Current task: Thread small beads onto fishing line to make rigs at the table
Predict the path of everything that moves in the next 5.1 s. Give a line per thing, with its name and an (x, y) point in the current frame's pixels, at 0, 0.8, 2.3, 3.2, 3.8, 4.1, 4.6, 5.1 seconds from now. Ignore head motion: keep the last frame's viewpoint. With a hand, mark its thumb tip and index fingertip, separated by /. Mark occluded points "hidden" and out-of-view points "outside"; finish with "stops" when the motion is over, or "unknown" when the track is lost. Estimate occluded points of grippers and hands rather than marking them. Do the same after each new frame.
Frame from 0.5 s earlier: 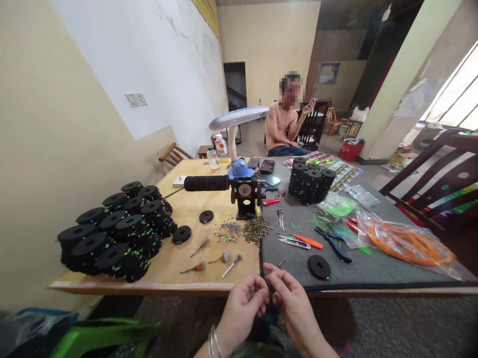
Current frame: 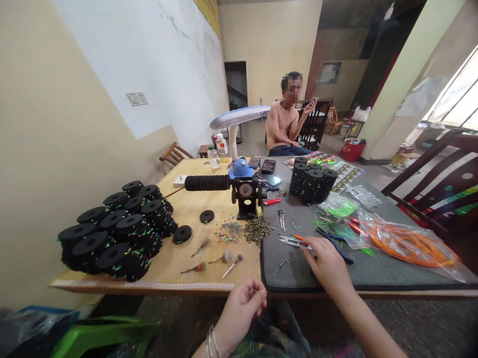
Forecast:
silver thread snips: (293, 242) (304, 237) (277, 301) (330, 252) (337, 259) stops
fishing line with small beads: (267, 287) (262, 288) (268, 294) (253, 287) (254, 292) (240, 291) (225, 290) (227, 289)
left hand: (271, 288)/(265, 295) (264, 289)/(259, 299) (264, 305)/(267, 316) (253, 285)/(250, 294) (253, 290)/(251, 295) (241, 287)/(240, 293) (208, 309)/(210, 310) (222, 322)/(231, 314)
right hand: (303, 247)/(300, 245) (307, 243)/(305, 246) (283, 306)/(288, 325) (331, 254)/(336, 253) (261, 288)/(255, 278) (242, 291)/(240, 294) (236, 284)/(235, 291) (231, 282)/(231, 289)

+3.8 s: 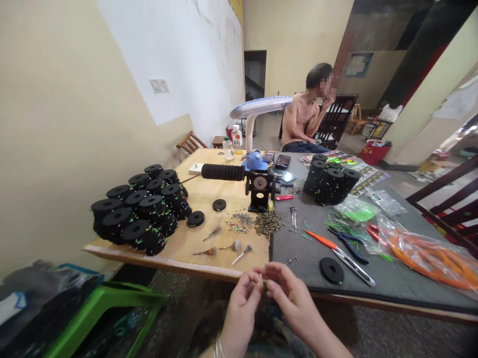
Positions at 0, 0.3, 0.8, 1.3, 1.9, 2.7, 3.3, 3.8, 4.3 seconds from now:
fishing line with small beads: (264, 283) (249, 280) (235, 277) (236, 276) (235, 276) (231, 276) (214, 270) (211, 266) (209, 265)
left hand: (264, 281)/(260, 286) (251, 276)/(249, 282) (218, 292)/(220, 293) (231, 306)/(239, 300) (228, 306)/(236, 301) (226, 305)/(234, 300) (210, 299)/(219, 293) (208, 295)/(215, 289) (207, 291)/(214, 282)
right hand: (272, 281)/(266, 270) (251, 281)/(249, 283) (245, 273)/(243, 279) (240, 271)/(240, 277) (240, 270)/(240, 276) (234, 268)/(234, 274) (219, 265)/(218, 271) (215, 265)/(217, 271) (214, 264)/(217, 271)

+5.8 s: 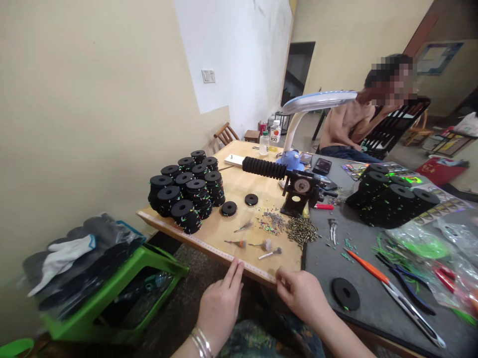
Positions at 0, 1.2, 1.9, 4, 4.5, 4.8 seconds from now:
fishing line with small beads: (275, 279) (285, 282) (284, 280) (304, 304) (308, 303) (310, 302)
left hand: (237, 282)/(243, 263) (279, 274)/(276, 282) (280, 277)/(278, 286) unknown
right hand: (282, 280)/(278, 285) (296, 286)/(294, 287) (290, 282)/(291, 288) (309, 309)/(293, 279) (314, 301)/(314, 311) (318, 303)/(320, 312)

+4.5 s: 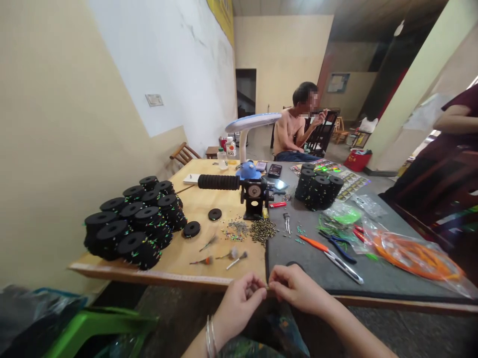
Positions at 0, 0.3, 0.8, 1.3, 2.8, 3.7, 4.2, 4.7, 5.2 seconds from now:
left hand: (265, 291)/(263, 293) (268, 289)/(263, 295) (267, 286)/(262, 294) stops
right hand: (271, 285)/(273, 293) (275, 285)/(277, 292) (280, 282)/(274, 290) (278, 286)/(275, 291) (279, 278)/(277, 284) (269, 283)/(264, 281) (271, 283)/(269, 289) (272, 280)/(267, 281) (268, 282)/(266, 288)

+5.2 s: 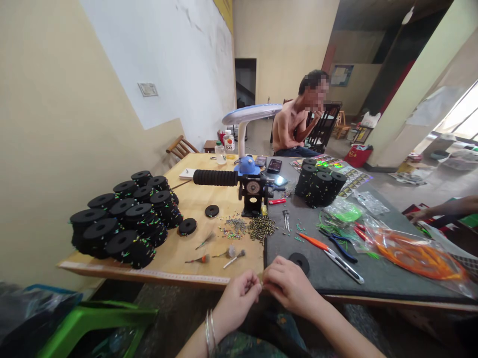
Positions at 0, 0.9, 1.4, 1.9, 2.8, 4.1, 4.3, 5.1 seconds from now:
fishing line with small beads: (262, 284) (264, 284) (262, 283) (263, 285) (264, 284) (259, 293) (259, 299) (279, 305)
left hand: (265, 284)/(259, 292) (265, 280)/(258, 292) (266, 282)/(258, 294) (270, 281)/(261, 292) (269, 283)/(261, 293) (261, 292)/(256, 302) (261, 302)/(254, 309) (279, 307)/(273, 312)
right hand: (267, 283)/(265, 289) (272, 281)/(271, 288) (267, 287)/(264, 287) (269, 288)/(267, 287) (270, 287)/(267, 288) (308, 266)/(311, 257) (306, 268)/(308, 263) (304, 266)/(303, 257)

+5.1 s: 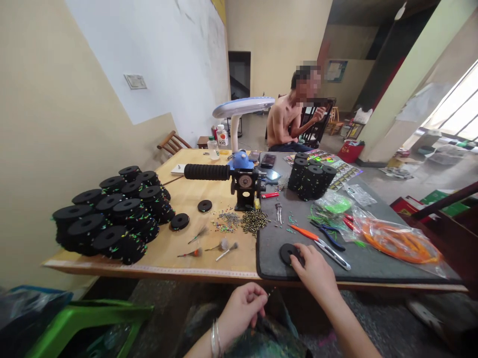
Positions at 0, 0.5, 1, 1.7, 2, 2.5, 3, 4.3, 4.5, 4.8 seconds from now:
black foam spool: (290, 255) (289, 254) (289, 255) (263, 285) (261, 286) (252, 276) (258, 299) (258, 282) (259, 285) (259, 288)
fishing line with small beads: (270, 292) (268, 294) (267, 295) (269, 304) (267, 305) (258, 290) (248, 310) hidden hidden (267, 293)
left hand: (270, 294)/(265, 300) (269, 295)/(261, 305) (267, 299)/(261, 307) (253, 305)/(252, 272) (259, 302)/(256, 269) (255, 284)/(252, 263) (250, 305)/(255, 287) (261, 289)/(256, 276) (262, 289)/(258, 281) (265, 295)/(262, 282)
right hand: (294, 255)/(293, 247) (294, 256)/(294, 247) (291, 257)/(292, 247) (269, 279)/(262, 271) (266, 279)/(255, 280) (260, 294)/(263, 306) (267, 282)/(263, 287) (265, 291)/(262, 295) (263, 297)/(260, 293) (267, 299)/(262, 297)

